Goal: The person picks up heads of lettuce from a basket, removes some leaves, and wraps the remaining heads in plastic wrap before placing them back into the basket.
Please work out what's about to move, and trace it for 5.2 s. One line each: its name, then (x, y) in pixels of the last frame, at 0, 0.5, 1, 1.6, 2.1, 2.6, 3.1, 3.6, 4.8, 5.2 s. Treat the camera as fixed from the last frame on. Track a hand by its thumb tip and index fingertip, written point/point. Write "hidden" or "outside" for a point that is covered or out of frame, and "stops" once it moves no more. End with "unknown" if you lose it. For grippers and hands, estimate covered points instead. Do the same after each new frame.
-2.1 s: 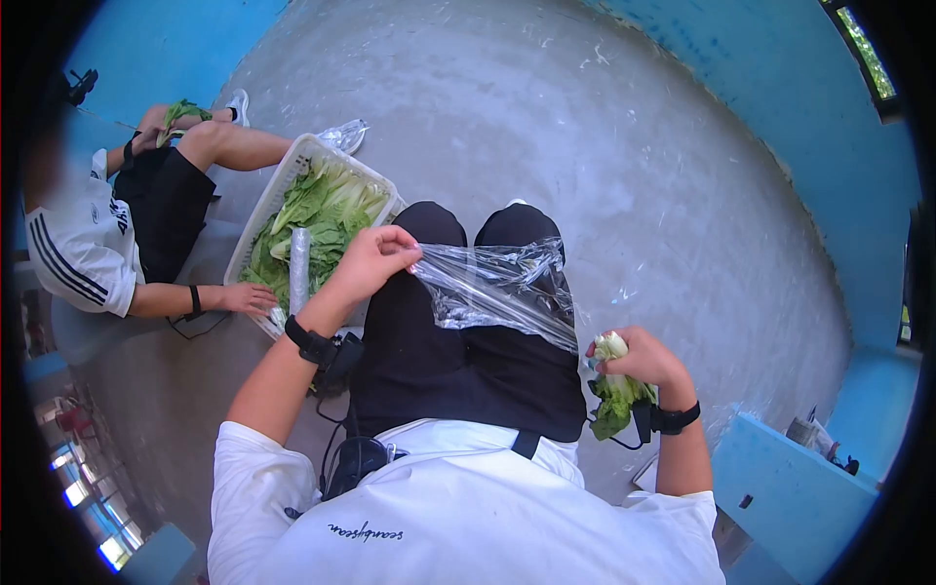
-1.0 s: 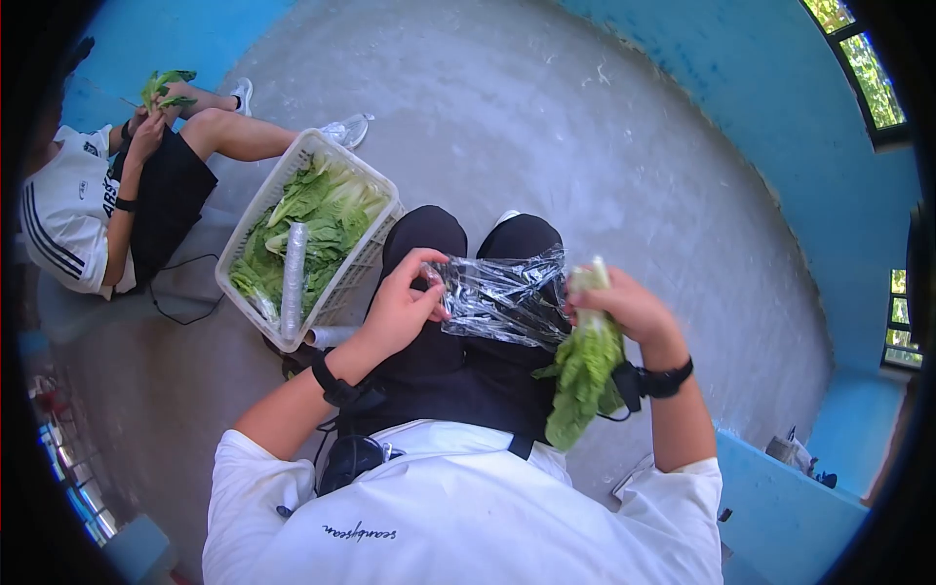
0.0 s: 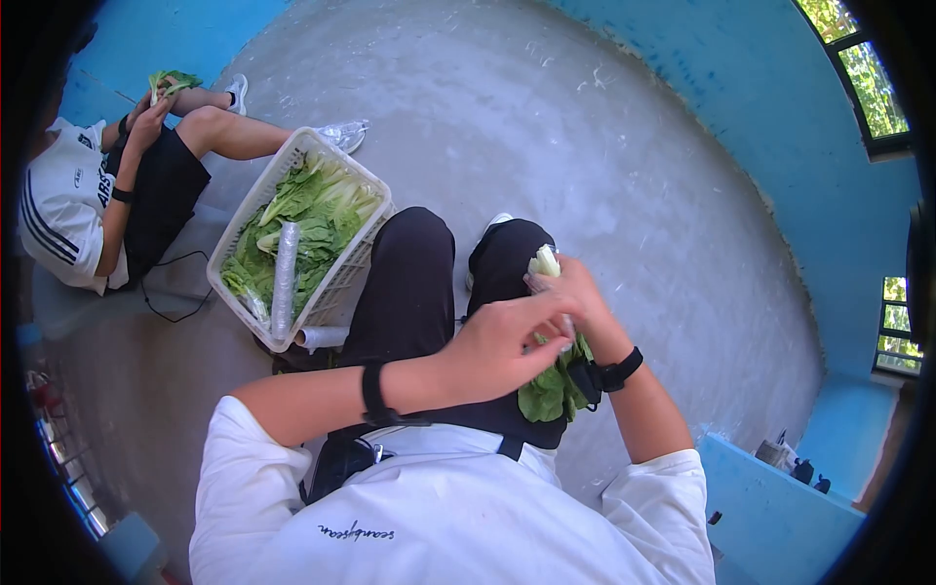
bunch of green lettuce leaves: (550, 339) (547, 316) (545, 323) (522, 320) (511, 321) (495, 305) (508, 334) (505, 336) (498, 341) (496, 348)
sheet of clear plastic wrap: (556, 312) (576, 305) (573, 328) (538, 333) (521, 333) (505, 305) (520, 329) (520, 331) (519, 322) (503, 335)
left hand: (563, 343)/(579, 319) (559, 376)/(577, 360) (573, 345)/(547, 274) (543, 332)/(541, 272) (535, 333)/(540, 299) (518, 311)/(513, 266) (515, 363)/(532, 314) (506, 349)/(529, 292) (488, 345)/(500, 282) (488, 347)/(519, 300)
right hand: (534, 277)/(540, 275) (529, 278)/(535, 277) (531, 275)/(534, 268) (507, 276)/(514, 252) (528, 265)/(514, 257) (517, 350)/(524, 314) (545, 295)/(544, 296) (539, 275)/(545, 262) (561, 312)/(563, 309) (526, 301)/(524, 298)

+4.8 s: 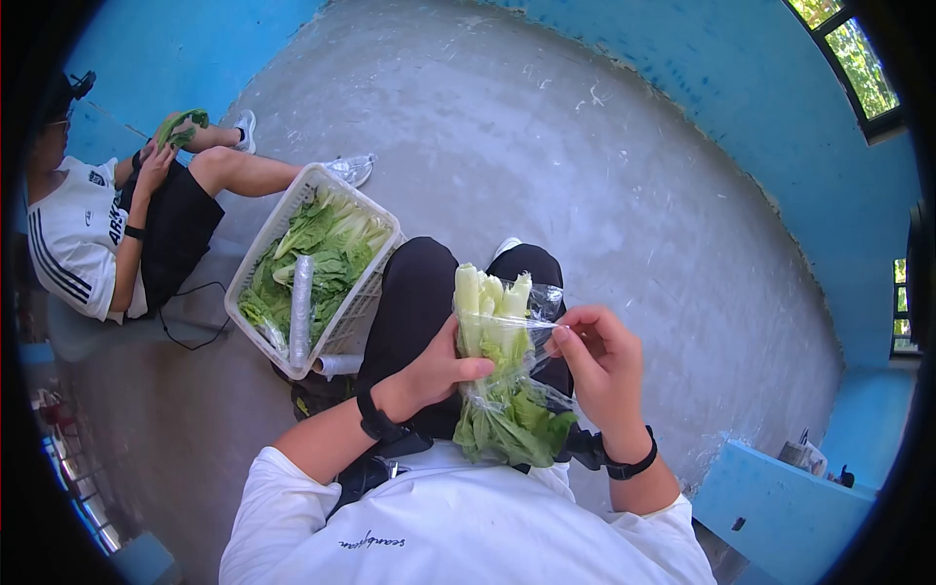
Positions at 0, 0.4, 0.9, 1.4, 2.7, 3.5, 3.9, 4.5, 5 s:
bunch of green lettuce leaves: (502, 363) (499, 369) (505, 367) (498, 367) (475, 324) (483, 347) (486, 351) (486, 353) (491, 356)
sheet of clear plastic wrap: (519, 344) (505, 357) (512, 355) (504, 355) (478, 321) (486, 335) (494, 339) (535, 320) (536, 321)
left hand: (491, 366)/(502, 308) (490, 368)/(520, 323) (525, 378)/(513, 289) (506, 347)/(503, 285) (476, 306)/(457, 271) (480, 314)/(482, 277) (467, 312)/(499, 301) (482, 295)/(508, 301) (494, 321)/(512, 302)
right hand: (556, 333)/(558, 330) (524, 325)/(522, 321) (535, 334)/(542, 328) (527, 323)/(535, 317) (480, 402)/(470, 386) (510, 353)/(526, 332) (495, 377)/(511, 339) (577, 317)/(571, 319) (559, 312)/(553, 316)

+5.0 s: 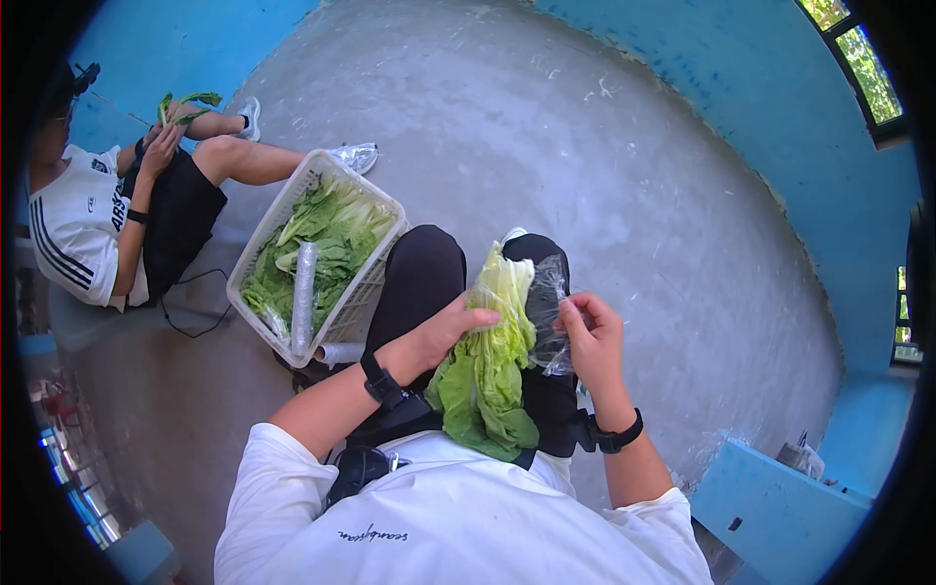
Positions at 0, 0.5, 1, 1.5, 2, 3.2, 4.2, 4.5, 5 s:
bunch of green lettuce leaves: (494, 348) (496, 350) (498, 355) (504, 355) (504, 353) (529, 321) (526, 316) (531, 334) (520, 339)
sheet of clear plastic wrap: (541, 313) (517, 324) (507, 328) (513, 315) (510, 321) (535, 306) (532, 307) (536, 322) (526, 328)
left hand: (498, 313)/(517, 293) (506, 306)/(502, 276) (512, 329)/(498, 267) (527, 375)/(498, 260) (512, 354)/(490, 254) (533, 352)/(509, 263) (528, 341)/(522, 287) (538, 371)/(526, 291) (540, 372)/(538, 323)
right hand: (565, 304)/(558, 308) (527, 340)/(533, 343) (511, 339)/(502, 336) (508, 335)/(517, 334) (556, 337)/(554, 315) (513, 288)/(528, 270) (535, 270)/(540, 258) (559, 266)/(552, 264) (526, 293)/(537, 263)

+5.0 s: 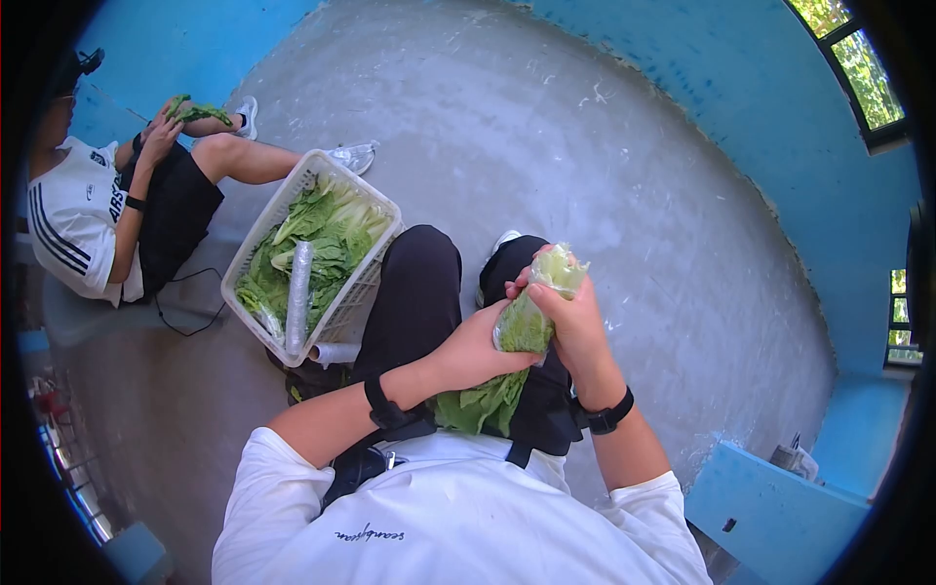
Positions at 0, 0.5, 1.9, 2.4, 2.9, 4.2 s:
bunch of green lettuce leaves: (521, 331) (531, 331) (519, 320) (536, 306) (519, 317) (524, 298)
sheet of clear plastic wrap: (526, 319) (539, 316) (531, 298) (540, 296) (531, 285) (529, 284)
left hand: (541, 362)/(537, 315) (539, 362)/(528, 297) (538, 358)/(529, 289) (539, 353)/(521, 268) (531, 339)/(511, 268) (505, 351)/(501, 280)
right hand: (528, 284)/(537, 256) (557, 277)/(555, 249) (518, 294)/(526, 252) (550, 262)/(554, 246) (504, 283)/(510, 261) (564, 299)/(539, 246)

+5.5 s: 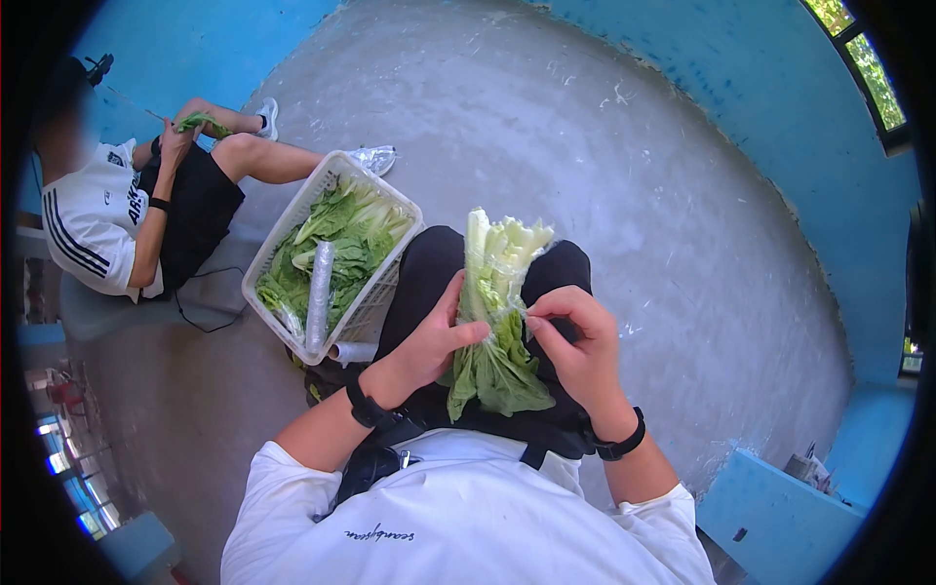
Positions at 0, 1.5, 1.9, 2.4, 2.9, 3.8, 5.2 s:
bunch of green lettuce leaves: (497, 310) (489, 329) (495, 316) (492, 316) (490, 319) (488, 317) (501, 306)
sheet of clear plastic wrap: (497, 292) (521, 297) (501, 292) (499, 296) (493, 298) (489, 309) (498, 305)
left hand: (489, 327)/(492, 271) (482, 305)/(484, 272) (498, 298)/(484, 258) (486, 292)/(483, 260) (484, 291)/(492, 274) (475, 283)/(483, 266) (489, 290)/(489, 271)
right hand: (530, 326)/(535, 316) (575, 299)/(566, 302) (539, 321)/(531, 323) (539, 317)/(537, 309) (513, 333)/(499, 320) (513, 360)/(521, 348) (504, 364)/(496, 342)

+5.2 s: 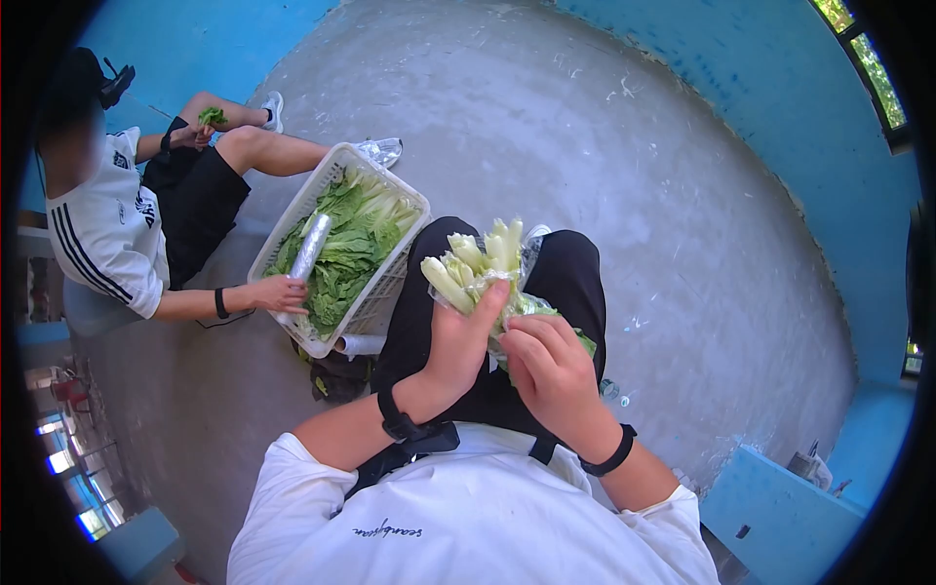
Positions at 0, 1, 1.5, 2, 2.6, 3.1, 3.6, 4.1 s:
bunch of green lettuce leaves: (509, 301) (505, 331) (503, 327) (508, 308) (503, 307) (498, 317) (499, 317) (494, 308)
sheet of clear plastic wrap: (506, 300) (495, 327) (497, 327) (514, 308) (504, 307) (498, 317) (502, 320) (491, 310)
left hand: (497, 285)/(496, 265) (511, 328)/(517, 302) (511, 307)/(515, 288) (489, 285)/(510, 277) (462, 281)/(478, 262) (470, 285)/(495, 281) (470, 280)/(492, 277) (458, 269)/(476, 269)
right hand: (512, 359)/(504, 337) (533, 328)/(543, 322) (508, 353)/(515, 348) (487, 382)/(483, 348) (521, 360)/(529, 353) (533, 342)/(544, 298) (553, 322)/(556, 315) (502, 352)/(514, 344)

